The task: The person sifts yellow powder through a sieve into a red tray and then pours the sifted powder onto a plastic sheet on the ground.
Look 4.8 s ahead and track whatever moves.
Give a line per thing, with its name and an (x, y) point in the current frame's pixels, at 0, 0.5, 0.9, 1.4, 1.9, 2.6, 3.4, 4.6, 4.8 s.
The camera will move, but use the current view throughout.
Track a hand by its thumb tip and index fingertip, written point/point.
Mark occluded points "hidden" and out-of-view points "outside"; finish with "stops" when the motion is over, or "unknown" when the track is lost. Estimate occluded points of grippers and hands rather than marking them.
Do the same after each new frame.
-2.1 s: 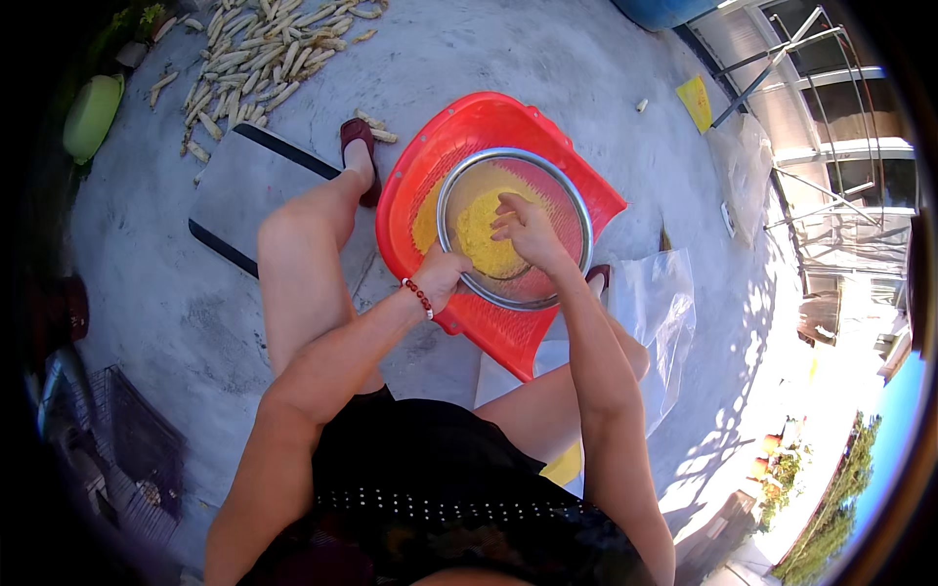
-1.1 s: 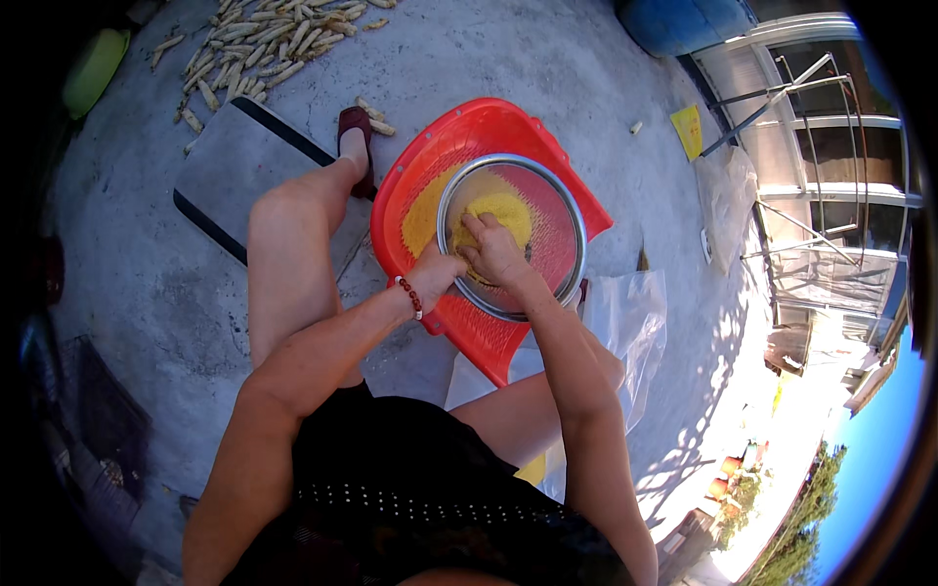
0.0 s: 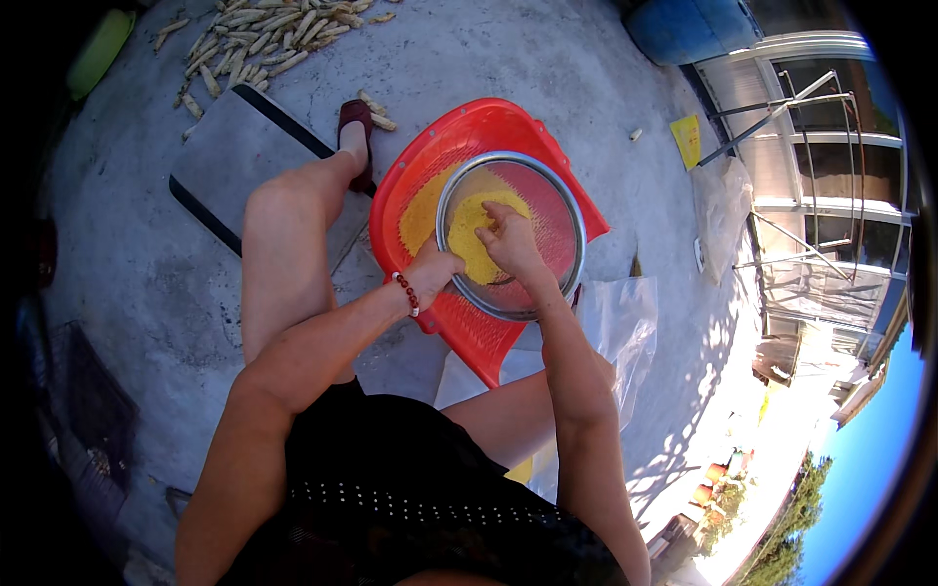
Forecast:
round metal mesh sieve: (510, 234) (508, 232) (511, 237) (497, 219) (500, 231) (487, 235) (493, 233) (475, 238) (476, 236)
left hand: (463, 270)/(466, 234) (463, 268)/(465, 231) (464, 271)/(467, 236) (460, 257)/(460, 228) (424, 195)/(436, 200) (413, 191)/(415, 203) (411, 192)/(407, 195) (429, 205)/(433, 206) (427, 206)/(435, 207)
right hand: (485, 223)/(485, 208) (488, 261)/(491, 247) (490, 233)/(496, 206) (511, 275)/(507, 262) (501, 285)/(501, 270) (509, 281)/(507, 266) (511, 282)/(510, 266) (505, 280)/(506, 263) (501, 281)/(501, 262)

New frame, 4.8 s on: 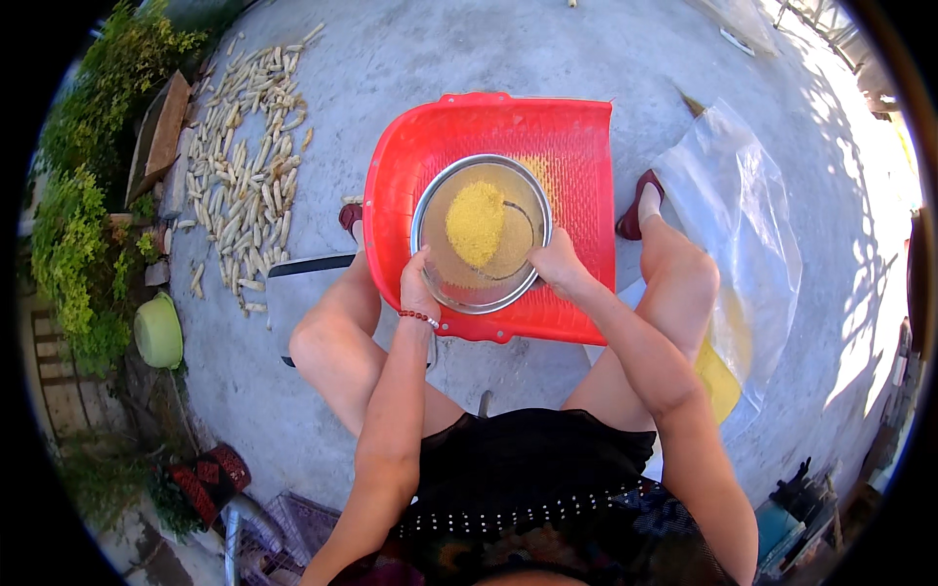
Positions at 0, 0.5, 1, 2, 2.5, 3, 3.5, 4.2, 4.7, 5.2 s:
round metal mesh sieve: (481, 233) (483, 234) (482, 228) (494, 201) (492, 199) (445, 168) (416, 142) (421, 142) (446, 167) (494, 208)
left hand: (424, 248)/(434, 240) (423, 245)/(437, 238) (418, 244)/(431, 235) (417, 246)/(424, 238) (418, 250)/(426, 243) (406, 231)/(412, 217) (364, 203)/(377, 192) (369, 203)/(381, 194) (418, 225)/(425, 213) (472, 269)/(477, 262)
right hand: (532, 251)/(522, 234) (537, 250)/(529, 230) (533, 243)/(527, 231) (539, 231)/(533, 216) (536, 234)/(529, 223) (567, 159)/(542, 178) (469, 232)/(450, 224) (516, 236)/(517, 216) (518, 216)/(507, 217) (533, 254)/(523, 242)

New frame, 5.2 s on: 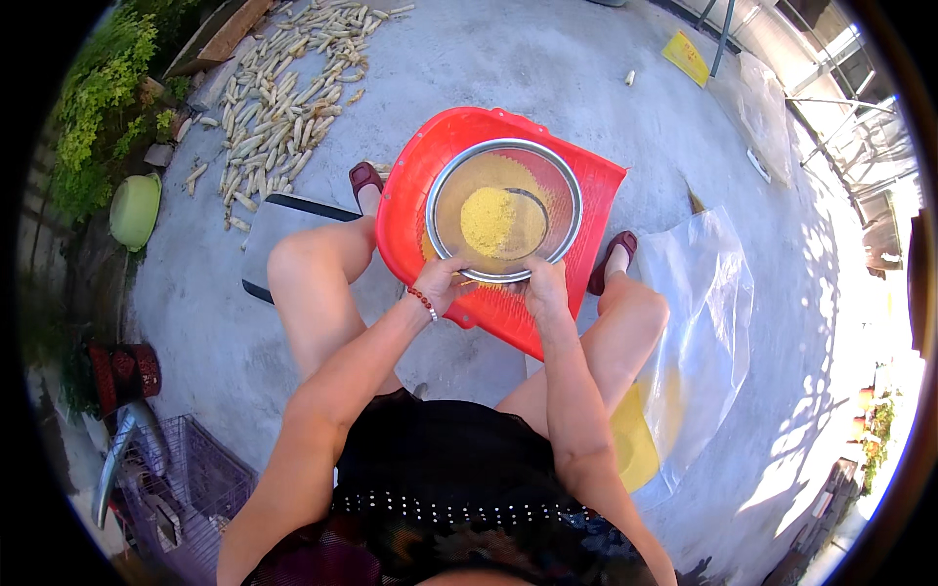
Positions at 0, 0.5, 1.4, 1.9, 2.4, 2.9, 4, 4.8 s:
round metal mesh sieve: (504, 209) (503, 222) (495, 224) (491, 227) (510, 225) (493, 219) (496, 230) (488, 214)
left hand: (465, 253)/(470, 251) (434, 225)/(446, 226) (424, 217)/(440, 216) (439, 227)/(446, 219) (476, 259)/(465, 228) (467, 254)/(451, 227) (466, 266)/(454, 233) (458, 250)/(440, 228)
right hand: (523, 258)/(517, 246) (525, 267)/(521, 257) (524, 268)/(520, 253) (531, 262)/(524, 254) (491, 259)/(492, 254) (522, 188)/(529, 190) (498, 246)/(495, 240) (526, 251)/(524, 242)

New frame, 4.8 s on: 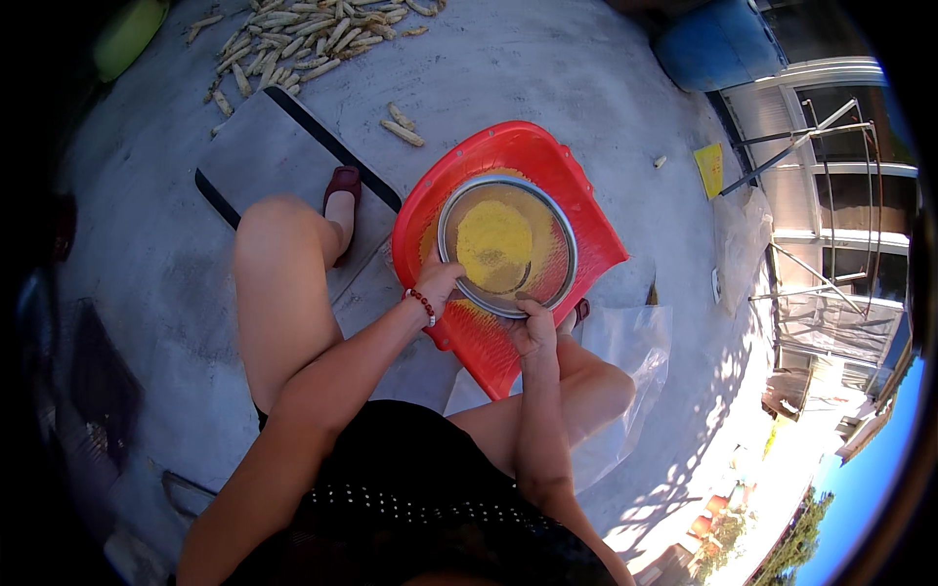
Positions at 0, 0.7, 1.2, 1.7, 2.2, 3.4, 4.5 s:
round metal mesh sieve: (507, 246) (546, 235) (544, 237) (543, 238) (548, 240) (499, 254) (512, 246)
left hand: (467, 270)/(452, 233) (508, 272)/(481, 242) (529, 269)/(488, 227) (533, 275)/(486, 236) (529, 281)/(486, 243) (462, 213)/(461, 216) (456, 236)/(454, 237)
right hand: (524, 298)/(523, 285) (566, 293)/(558, 281) (573, 298)/(562, 284) (576, 300)/(568, 283) (575, 301)/(571, 288) (531, 296)/(529, 286) (520, 295)/(523, 281)

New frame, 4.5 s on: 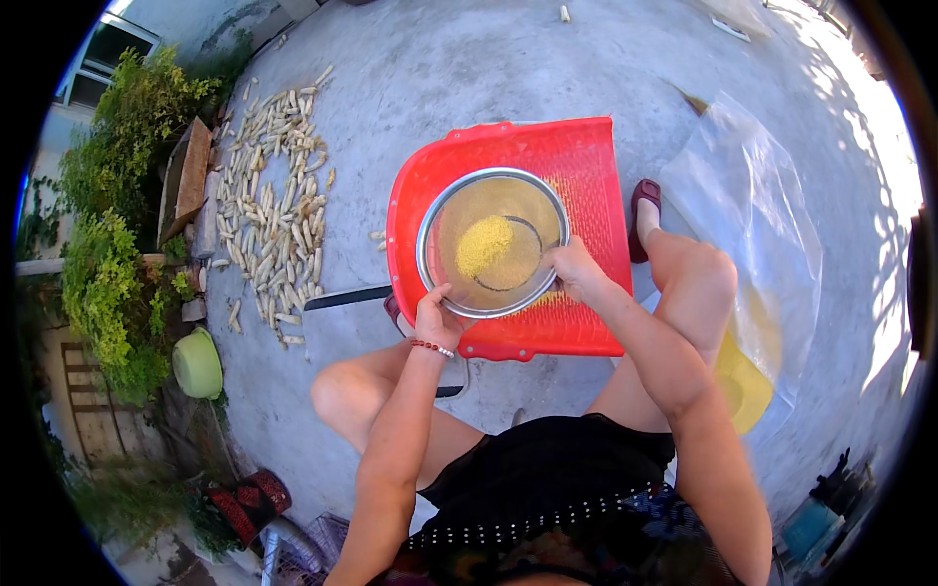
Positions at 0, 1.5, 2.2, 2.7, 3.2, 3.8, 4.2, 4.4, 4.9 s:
round metal mesh sieve: (492, 242) (493, 261) (493, 246) (497, 237) (482, 248) (505, 234) (497, 254) (491, 262) (490, 264)
left hand: (447, 284)/(456, 280) (483, 316)/(477, 291) (487, 296)/(486, 277) (438, 283)/(443, 279) (419, 275)/(423, 274) (435, 275)/(439, 273) (442, 277)/(447, 275) (440, 275)/(445, 271) (442, 278)/(445, 280)
right hand: (537, 265)/(532, 252) (507, 256)/(496, 239) (531, 266)/(532, 255) (522, 269)/(518, 264) (525, 267)/(521, 268) (539, 265)/(532, 261) (540, 273)/(533, 263) stops

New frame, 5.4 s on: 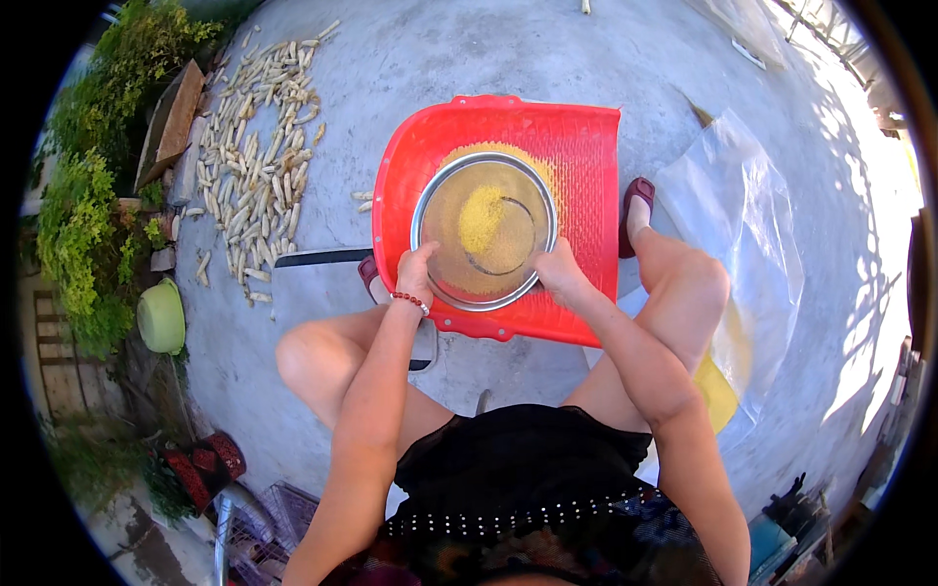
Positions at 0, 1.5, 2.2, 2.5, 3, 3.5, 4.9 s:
round metal mesh sieve: (484, 231) (499, 219) (509, 209) (504, 216) (504, 218) (502, 221) (500, 213)

